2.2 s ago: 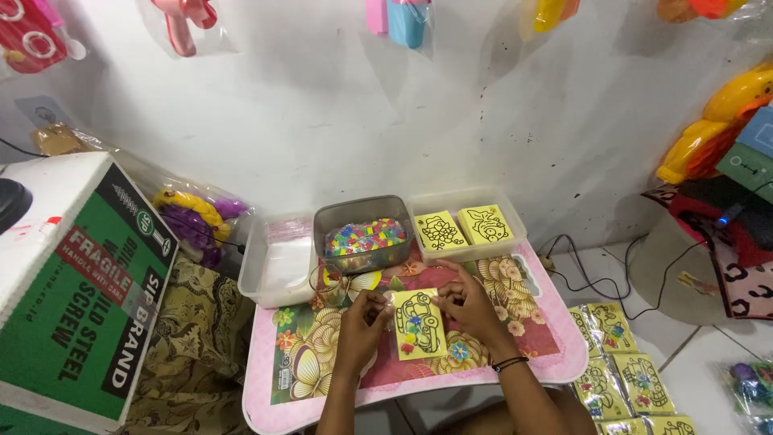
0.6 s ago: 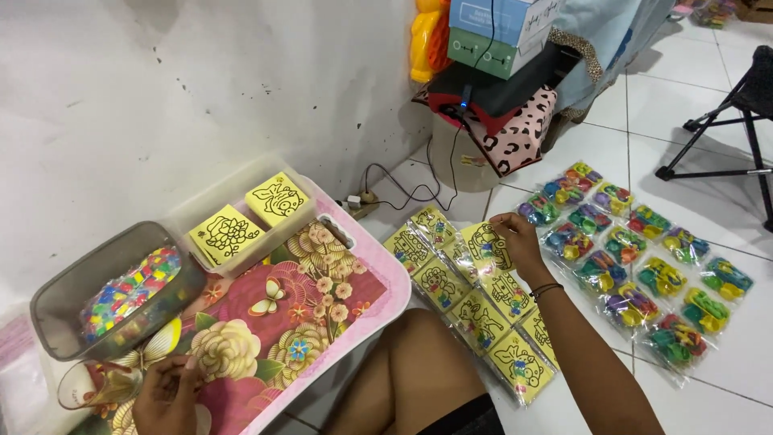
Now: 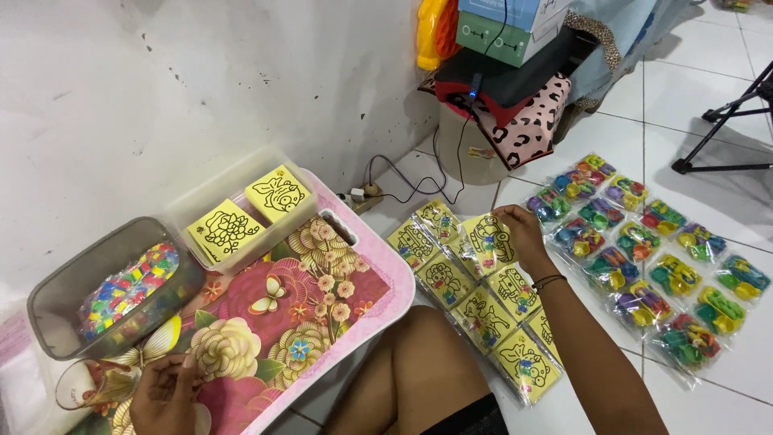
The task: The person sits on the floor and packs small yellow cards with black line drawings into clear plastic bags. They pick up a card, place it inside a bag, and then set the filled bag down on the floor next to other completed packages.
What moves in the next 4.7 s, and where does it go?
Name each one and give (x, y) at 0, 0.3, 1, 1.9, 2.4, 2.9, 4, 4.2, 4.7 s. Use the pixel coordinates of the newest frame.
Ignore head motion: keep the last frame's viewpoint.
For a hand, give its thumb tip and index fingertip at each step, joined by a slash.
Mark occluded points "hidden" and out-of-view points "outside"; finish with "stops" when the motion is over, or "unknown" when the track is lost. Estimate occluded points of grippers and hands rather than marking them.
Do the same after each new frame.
bagged yellow card with car drawing: (489, 240) (474, 248) (444, 278) (438, 271) (435, 273) (443, 298) stops
left hand: (187, 362)/(186, 361) (189, 361)/(186, 360) (193, 361)/(190, 358) (196, 362)/(192, 357) (196, 359)/(195, 355) (200, 362)/(200, 356) outside outside (58, 382)/(48, 389)
right hand: (501, 216)/(492, 215) (481, 220)/(473, 222) (447, 281)/(442, 261) (435, 288)/(430, 265) (433, 291)/(424, 266) (409, 247)/(406, 220) (220, 333)/(217, 328) stops

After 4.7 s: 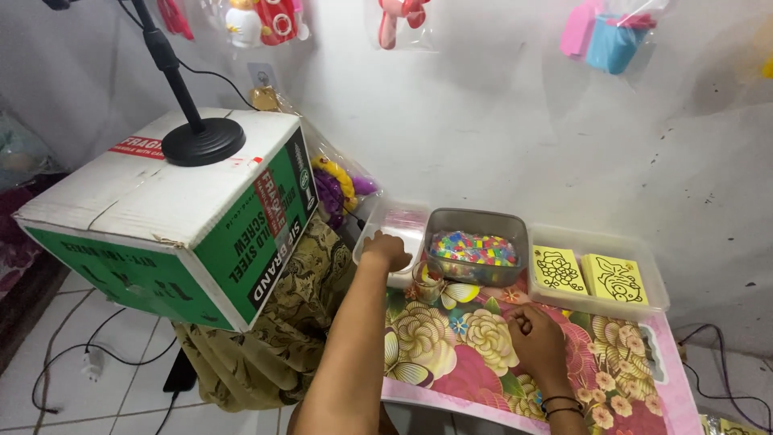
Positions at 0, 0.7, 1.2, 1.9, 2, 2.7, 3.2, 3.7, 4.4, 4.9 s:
clear plastic bag: hidden (401, 239) (484, 196) (514, 342) (517, 344) (501, 310) (497, 314) (501, 321) stops
left hand: (407, 257)/(395, 254) (400, 256)/(394, 253) (458, 221)/(455, 220) (494, 346)/(494, 341) (495, 342)/(496, 338) (483, 318)/(467, 276) (481, 320)/(466, 281) stops
right hand: (512, 322)/(511, 323) (513, 325)/(510, 325) (516, 320)/(515, 317) (537, 319)/(524, 330) (525, 327)/(523, 329) (540, 313)/(533, 307) (535, 313)/(532, 316) (548, 313)/(544, 313) (561, 325)/(545, 334) (605, 284)/(604, 278)

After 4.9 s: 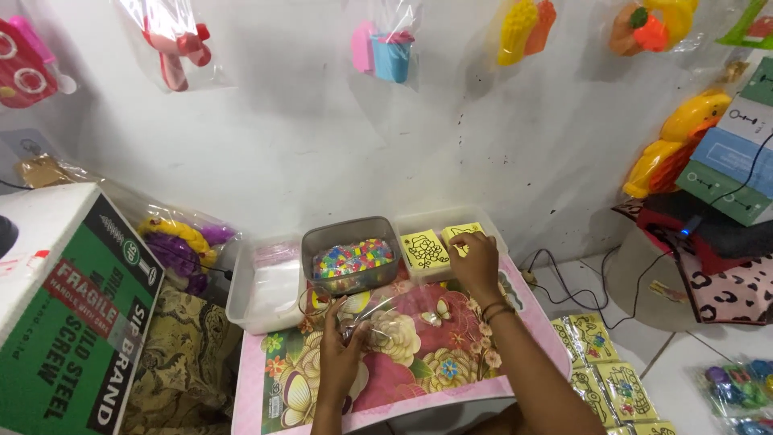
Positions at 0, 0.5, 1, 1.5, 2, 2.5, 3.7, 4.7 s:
yellow card with flower drawing: (424, 250) (424, 250) (456, 221) (458, 279) (454, 290) (445, 304) (421, 315) (392, 324)
left hand: (366, 327)/(346, 298) (367, 324)/(348, 295) (366, 326)/(347, 298) (367, 328)/(349, 300) (366, 327)/(347, 298) (366, 327)/(344, 297) (386, 341)/(370, 305) (381, 339)/(366, 306)
right hand: (455, 251)/(452, 246) (444, 258)/(450, 252) (477, 223)/(476, 221) (475, 284)/(480, 271) (467, 297)/(477, 271) (458, 307)/(461, 279) (435, 313)/(435, 296) (429, 317)/(423, 305)

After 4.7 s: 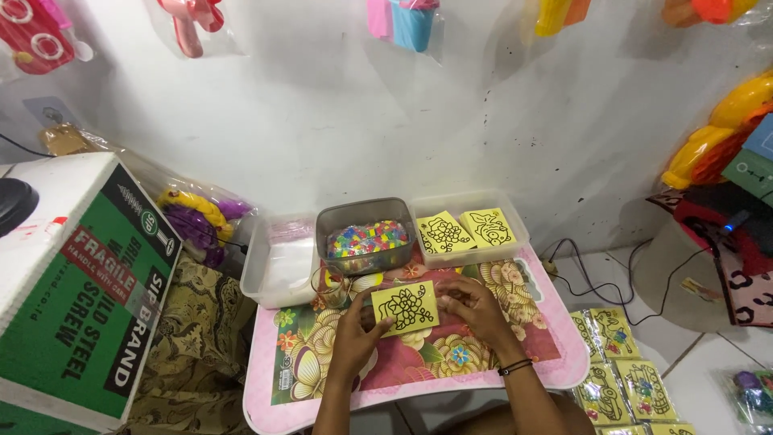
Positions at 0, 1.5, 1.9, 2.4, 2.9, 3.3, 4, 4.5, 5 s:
clear plastic bag: (408, 307) (436, 328) (426, 327) (423, 328) (418, 330) (416, 328) (414, 327) (400, 312) (391, 307)
yellow card with flower drawing: (405, 308) (441, 337) (430, 337) (423, 337) (419, 339) (416, 335) (415, 334) (400, 320) (390, 316)
left hand: (392, 323)/(379, 288) (391, 317)/(384, 287) (401, 331)/(381, 282) (399, 317)/(393, 308) (397, 325)/(398, 325) (395, 318)/(394, 322) (394, 318)/(392, 323) (374, 303)/(380, 306) (369, 295)/(372, 301)
right hand: (443, 303)/(437, 290) (448, 299)/(462, 258) (441, 304)/(447, 271) (432, 318)/(439, 263) (434, 317)/(442, 264) (435, 315)/(438, 265) (440, 311)/(441, 272) (441, 304)/(437, 277) (441, 295)/(435, 279)

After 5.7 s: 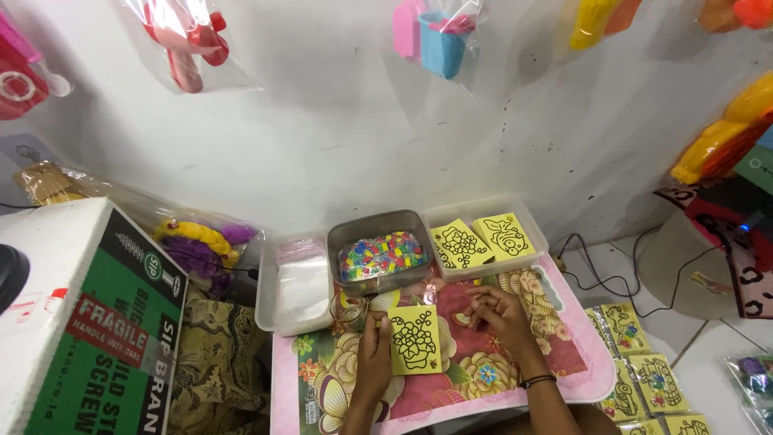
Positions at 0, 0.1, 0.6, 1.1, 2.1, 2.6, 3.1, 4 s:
clear plastic bag: (413, 331) (412, 334) (415, 330) (415, 327) (417, 325) (417, 326) (424, 334) (435, 354)
yellow card with flower drawing: (413, 340) (412, 343) (415, 338) (416, 333) (418, 330) (418, 332) (423, 344) (431, 363)
small packet of colourful pieces: hidden hidden hidden hidden hidden (402, 237) (462, 277) (455, 318)
left hand: (384, 321)/(395, 323) (384, 321)/(395, 321) (406, 332)/(389, 309) (409, 330)/(397, 315) (408, 327)/(397, 312) (408, 331)/(398, 314) (417, 345)/(403, 320) (420, 352)/(418, 330)
right hand: (474, 308)/(465, 294) (474, 307)/(466, 294) (474, 308)/(466, 298) (472, 312)/(463, 304) (398, 240)/(387, 236) (406, 237)/(398, 230) (478, 281)/(472, 271) (468, 308)/(458, 298)

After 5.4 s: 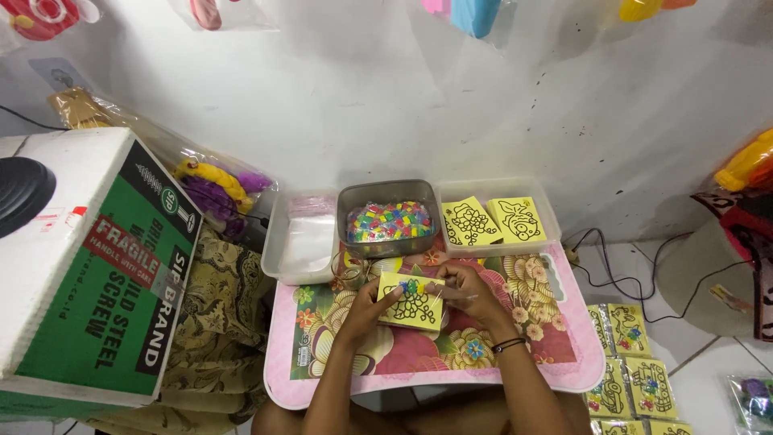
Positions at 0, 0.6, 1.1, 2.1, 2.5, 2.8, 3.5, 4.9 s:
small packet of colourful pieces: (409, 288) (414, 288) (410, 287) (392, 281) (392, 280) (391, 280) (384, 281) (382, 283)
left hand: (405, 288)/(404, 288) (405, 290)/(404, 295) (401, 292)/(407, 299) (393, 284)/(402, 290) stops
right hand: (428, 290)/(436, 288) (431, 287)/(428, 282) (424, 288)/(424, 283) (470, 280)/(466, 266) (465, 268)/(455, 288) (490, 263)/(474, 275) (380, 266)/(363, 247) (373, 262)/(362, 260)

